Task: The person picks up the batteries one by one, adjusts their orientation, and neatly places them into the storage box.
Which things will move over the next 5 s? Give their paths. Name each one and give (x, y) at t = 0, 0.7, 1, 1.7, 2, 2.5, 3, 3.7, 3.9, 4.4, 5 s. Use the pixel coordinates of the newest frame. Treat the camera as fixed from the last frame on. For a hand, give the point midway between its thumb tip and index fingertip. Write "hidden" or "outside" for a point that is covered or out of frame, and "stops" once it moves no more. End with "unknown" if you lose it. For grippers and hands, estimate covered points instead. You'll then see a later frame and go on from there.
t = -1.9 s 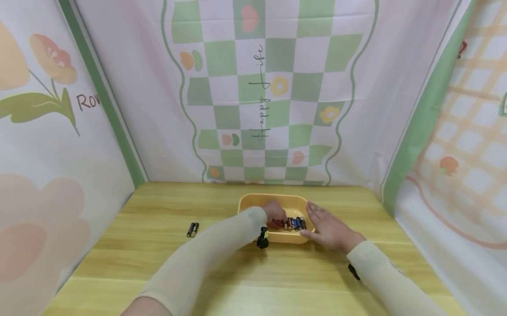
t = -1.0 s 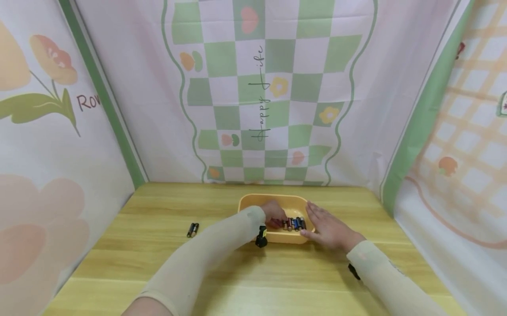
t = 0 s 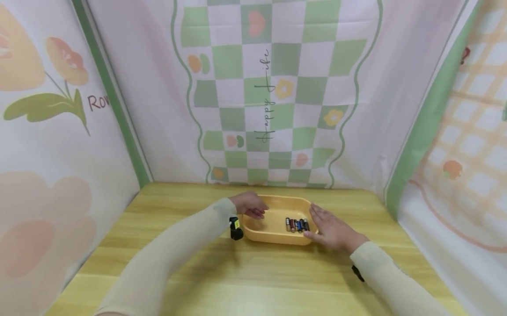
left hand: (278, 210) (262, 209) (253, 209) (232, 208) (224, 208) (214, 212) (209, 220) (207, 226) stops

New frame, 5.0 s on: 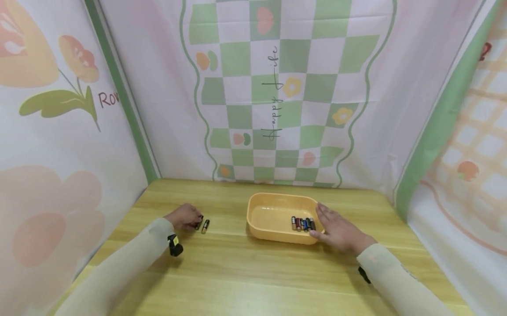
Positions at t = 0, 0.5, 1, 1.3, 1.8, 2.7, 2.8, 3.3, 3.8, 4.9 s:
black battery: (200, 221) (203, 217) (208, 215) (210, 213) (213, 205) (236, 199) (236, 199) (239, 199) (246, 199) (260, 202)
left hand: (211, 219) (215, 215) (220, 212) (222, 210) (225, 201) (247, 196) (248, 196) (251, 195) (258, 194) (272, 198)

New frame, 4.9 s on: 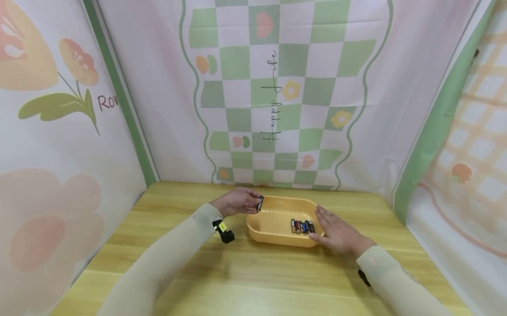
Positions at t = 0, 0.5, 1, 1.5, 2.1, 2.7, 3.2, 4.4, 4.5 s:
black battery: (260, 204) (265, 203) (267, 205) (268, 206) (271, 208) (274, 211) (280, 214) (286, 221) (286, 221)
left hand: (272, 200) (278, 200) (279, 202) (280, 202) (284, 204) (286, 209) (291, 211) (297, 219) (298, 219)

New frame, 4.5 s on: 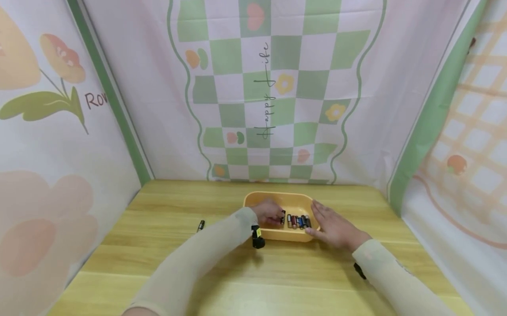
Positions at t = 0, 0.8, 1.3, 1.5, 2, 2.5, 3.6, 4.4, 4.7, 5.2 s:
left hand: (294, 215) (296, 216) (296, 218) (296, 218) (296, 219) (296, 219) (289, 213) (285, 209) (279, 206) (269, 206)

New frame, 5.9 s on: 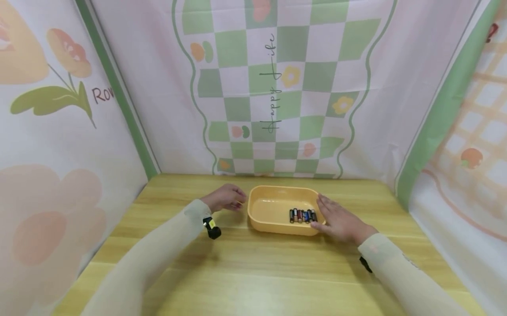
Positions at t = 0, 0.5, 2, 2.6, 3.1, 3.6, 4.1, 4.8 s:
left hand: (256, 199) (245, 202) (219, 211) (219, 213) (221, 215) stops

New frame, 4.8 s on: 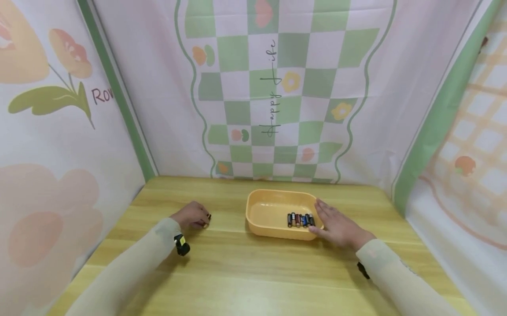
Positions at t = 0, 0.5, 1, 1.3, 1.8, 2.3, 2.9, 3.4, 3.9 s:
black and gold battery: (208, 221) (208, 221) (213, 218) (215, 217) (218, 215) (224, 210) (234, 205) (240, 202) (246, 203)
left hand: (220, 219) (220, 219) (225, 216) (227, 215) (230, 212) (236, 207) (247, 202) (253, 200) (258, 201)

